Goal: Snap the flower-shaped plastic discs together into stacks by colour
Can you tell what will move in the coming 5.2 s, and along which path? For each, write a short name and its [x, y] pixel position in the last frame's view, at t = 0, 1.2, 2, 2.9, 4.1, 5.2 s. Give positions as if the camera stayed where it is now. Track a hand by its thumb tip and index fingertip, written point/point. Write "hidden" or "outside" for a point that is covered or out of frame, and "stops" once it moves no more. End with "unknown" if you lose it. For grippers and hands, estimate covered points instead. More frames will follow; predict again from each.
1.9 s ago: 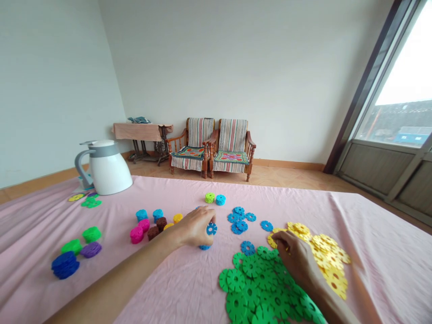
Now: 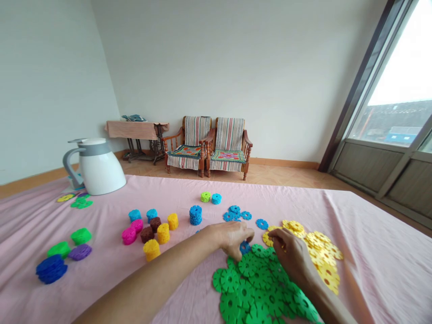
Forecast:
blue flower disc: [245, 248] [244, 250] [201, 234] [199, 238] stops
blue flower disc: [262, 224] [262, 224] [262, 224] [262, 224] [262, 224] [236, 241]
left hand: [239, 260]/[249, 245] [236, 263]/[246, 247] [197, 239]/[208, 231] [197, 252]/[211, 230] [195, 298]/[196, 310] [190, 284]/[204, 281]
right hand: [276, 239]/[268, 240] [276, 240]/[268, 240] [276, 239]/[267, 240] [275, 240]/[266, 241] [272, 232]/[265, 229] [240, 239]/[244, 240]

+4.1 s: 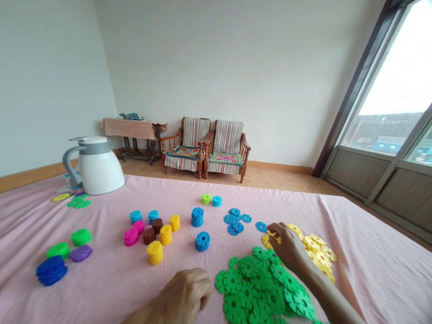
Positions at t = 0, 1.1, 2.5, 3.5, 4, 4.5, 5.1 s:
blue flower disc: [261, 227] [238, 243] [202, 238] [202, 238] [202, 238] hidden hidden
blue flower disc: hidden hidden [237, 228] [237, 227] [223, 231] [202, 237] [201, 237]
left hand: [199, 298]/[201, 310] [195, 285]/[209, 282] [205, 245]/[205, 231] [202, 248]/[203, 232] [185, 245]/[189, 240] [180, 236]/[180, 229] [194, 273]/[205, 276]
right hand: [273, 235]/[266, 231] [243, 240]/[246, 242] [243, 247]/[244, 253] [238, 232]/[239, 225] [227, 239]/[227, 229] [208, 246]/[207, 233] [246, 226]/[245, 226]

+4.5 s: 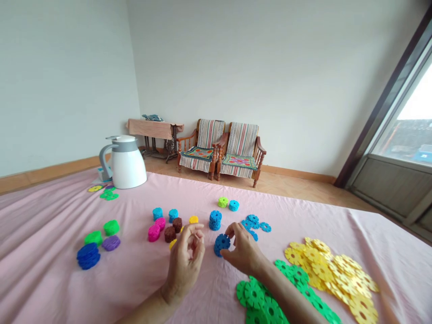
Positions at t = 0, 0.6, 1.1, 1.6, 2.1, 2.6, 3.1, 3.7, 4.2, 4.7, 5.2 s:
blue flower disc: hidden hidden hidden hidden [253, 244] [255, 244] [256, 245] [228, 231] [222, 241] hidden hidden
blue flower disc: hidden hidden hidden hidden hidden hidden hidden [241, 248] [241, 248] [241, 242] [241, 237]
blue flower disc: [265, 227] [265, 227] [265, 227] [268, 230] [268, 244] stops
left hand: [203, 238]/[202, 230] [216, 277]/[228, 283] [258, 241]/[261, 227] [271, 242]/[267, 230] [246, 248]/[249, 245] [254, 254]/[254, 246] [256, 262]/[256, 247] [229, 240]/[233, 229] [223, 249]/[227, 233] [243, 257]/[245, 249] [240, 246]/[245, 238]
right hand: [227, 251]/[227, 238] [269, 235]/[267, 235] [294, 247]/[291, 248] [296, 249]/[291, 253] [294, 252]/[291, 257] [294, 252]/[290, 256] [294, 253]/[290, 259] [280, 259]/[276, 261] stops

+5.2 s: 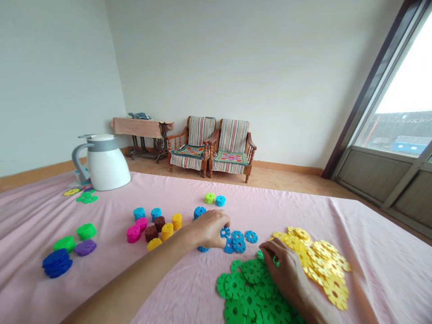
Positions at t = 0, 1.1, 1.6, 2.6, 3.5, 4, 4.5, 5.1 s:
blue flower disc: [225, 232] [204, 236] [204, 236] [204, 236] hidden hidden hidden hidden
blue flower disc: [239, 246] [242, 247] [244, 248] [247, 258] [202, 233] [204, 237] stops
blue flower disc: hidden hidden hidden hidden [228, 247] [228, 247] [228, 247] [207, 270]
blue flower disc: hidden hidden hidden hidden [238, 237] [238, 237] [238, 237] [216, 255]
blue flower disc: [251, 237] [251, 237] [251, 237] [251, 237] [251, 237] [251, 237] [251, 237] [227, 267]
left hand: [223, 241]/[227, 232] [240, 256]/[239, 249] [246, 257]/[244, 246] [243, 275]/[250, 251] [201, 242]/[206, 233] [205, 243]/[209, 228] [187, 280]/[188, 288] [179, 276]/[184, 278]
right hand: [264, 252]/[259, 253] [266, 253]/[261, 253] [266, 252]/[261, 254] [265, 253]/[261, 255] [264, 252]/[261, 255] [265, 251]/[261, 254] [250, 241]/[247, 228] [226, 271]/[213, 259]

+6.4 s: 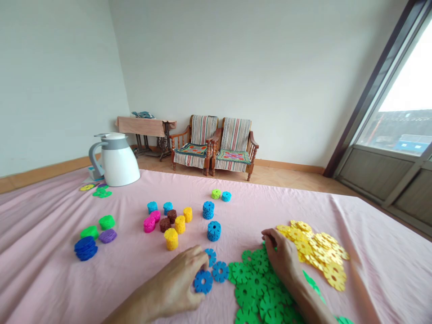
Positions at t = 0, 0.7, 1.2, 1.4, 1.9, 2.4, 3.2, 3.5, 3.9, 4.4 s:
blue flower disc: [203, 282] [207, 229] [214, 225] stops
blue flower disc: [210, 257] [210, 257] [210, 257] [210, 257] [210, 257] [209, 257] [206, 198] [208, 202] stops
left hand: [194, 295]/[206, 278] [205, 237]/[210, 225] [214, 231]/[218, 221] [214, 234]/[218, 219] [214, 231]/[218, 216] [207, 267]/[213, 256] [206, 204]/[211, 197] [207, 205]/[213, 201] [209, 204]/[212, 198] [217, 288]/[225, 265]

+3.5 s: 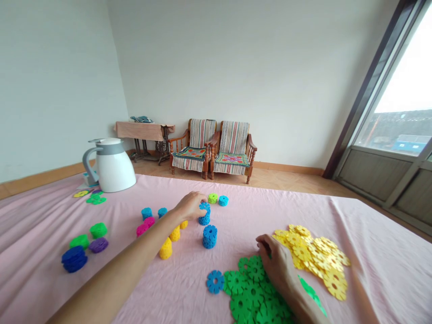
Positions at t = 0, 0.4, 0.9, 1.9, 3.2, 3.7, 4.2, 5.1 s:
stack of blue flower discs: [210, 237] [210, 237] [210, 237] [210, 237] [210, 237] [204, 236] [195, 231] [192, 230]
blue flower disc: [215, 282] [215, 282] [215, 281] [210, 231] [210, 232] [205, 231] [196, 226] [192, 224]
left hand: [203, 211]/[209, 206] [205, 210]/[208, 203] [211, 301]/[220, 275] [209, 237]/[212, 228] [190, 270]/[195, 275] [189, 271]/[195, 275] stops
right hand: [262, 244]/[256, 244] [261, 243]/[256, 245] [261, 244]/[256, 245] [261, 244]/[255, 245] [222, 245]/[225, 236] [213, 240]/[217, 235] [204, 236]/[207, 231] [267, 230]/[265, 230]

